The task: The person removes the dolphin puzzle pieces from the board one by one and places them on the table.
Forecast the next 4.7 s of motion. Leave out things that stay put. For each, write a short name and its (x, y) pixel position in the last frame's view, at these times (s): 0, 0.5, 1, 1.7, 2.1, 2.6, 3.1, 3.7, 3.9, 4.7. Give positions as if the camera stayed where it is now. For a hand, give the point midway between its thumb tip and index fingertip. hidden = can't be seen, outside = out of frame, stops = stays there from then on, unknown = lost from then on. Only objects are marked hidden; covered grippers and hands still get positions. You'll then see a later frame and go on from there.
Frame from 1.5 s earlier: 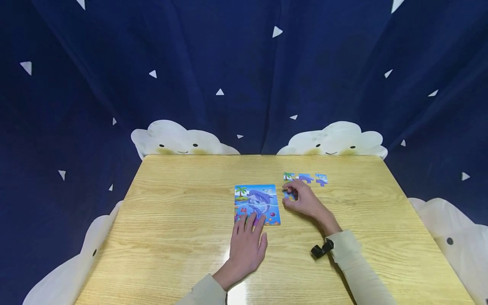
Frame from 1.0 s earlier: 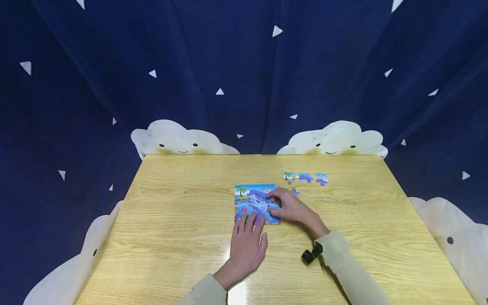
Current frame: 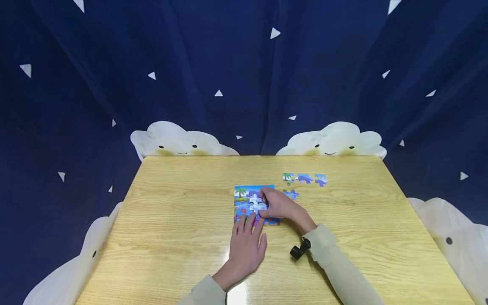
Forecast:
dolphin face puzzle piece: (256, 203) (254, 202) (253, 202) (254, 203) (255, 203) (258, 204) (274, 203) (296, 198) (301, 196) (307, 195)
right hand: (262, 205) (260, 204) (257, 202) (259, 203) (261, 205) (264, 205) (281, 202) (302, 199) (307, 198) (313, 197)

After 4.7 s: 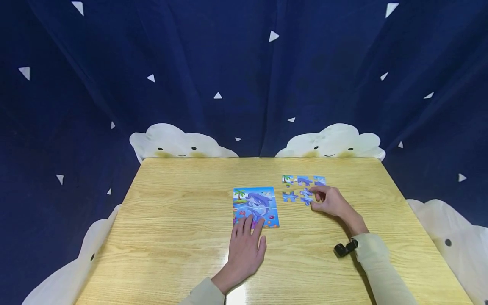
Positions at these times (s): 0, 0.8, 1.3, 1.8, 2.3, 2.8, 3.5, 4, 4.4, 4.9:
blue dolphin and water puzzle piece: (270, 205) (270, 205) (270, 205) (270, 205) (270, 205) (267, 204) (269, 205) (276, 202) (290, 199) (312, 198)
right hand: (312, 198) (307, 196) (276, 206) (272, 207) (272, 207) (270, 204) (269, 205) (281, 203) (296, 201) (318, 198)

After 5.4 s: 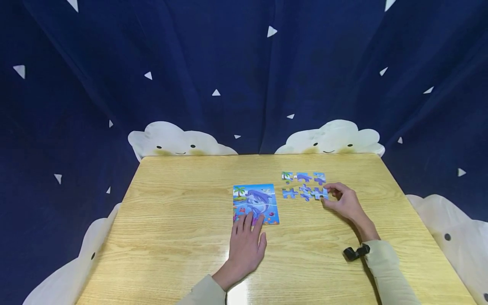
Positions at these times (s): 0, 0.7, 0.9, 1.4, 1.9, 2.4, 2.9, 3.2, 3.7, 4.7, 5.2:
left hand: (266, 223) (266, 224) (266, 224) (265, 224) (265, 224) (249, 214) (241, 210) stops
right hand: (325, 194) (326, 192) (327, 192) (317, 196) (272, 214) (262, 214) (255, 215) (248, 215) stops

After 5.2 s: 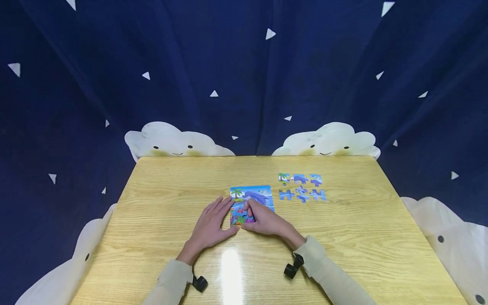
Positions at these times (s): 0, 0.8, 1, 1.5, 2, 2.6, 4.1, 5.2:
green seaweed corner puzzle piece: (239, 217) (238, 218) (239, 218) (241, 217) (258, 213) (281, 212) hidden (287, 210)
right hand: (245, 219) (243, 221) (243, 221) (248, 219) (261, 216) (285, 214) (275, 213) (255, 219)

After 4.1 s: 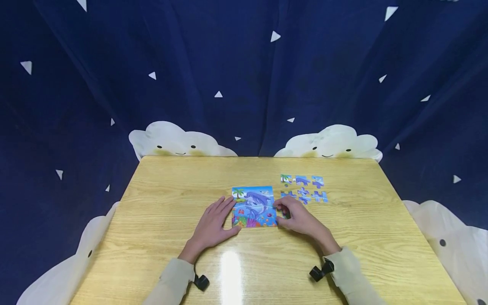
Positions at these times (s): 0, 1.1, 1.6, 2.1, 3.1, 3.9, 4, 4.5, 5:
pink coral puzzle piece: (255, 220) (253, 220) (254, 220) (255, 221) (256, 225) (274, 216) (281, 214) (303, 212) (308, 213)
right hand: (277, 213) (257, 219) (256, 221) (257, 219) (260, 226) (280, 217) (286, 217) (308, 214) (313, 215)

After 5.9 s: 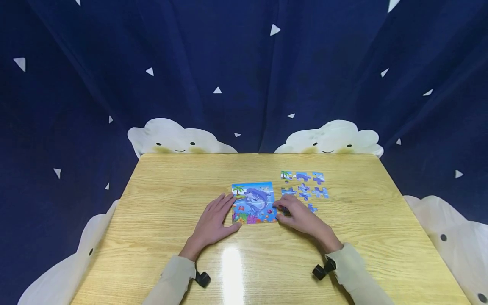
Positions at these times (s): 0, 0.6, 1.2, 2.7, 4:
blue corner puzzle piece with red fish: (270, 215) (270, 215) (270, 214) (269, 219) (308, 211)
right hand: (277, 212) (270, 214) (269, 211) (273, 220) (312, 213)

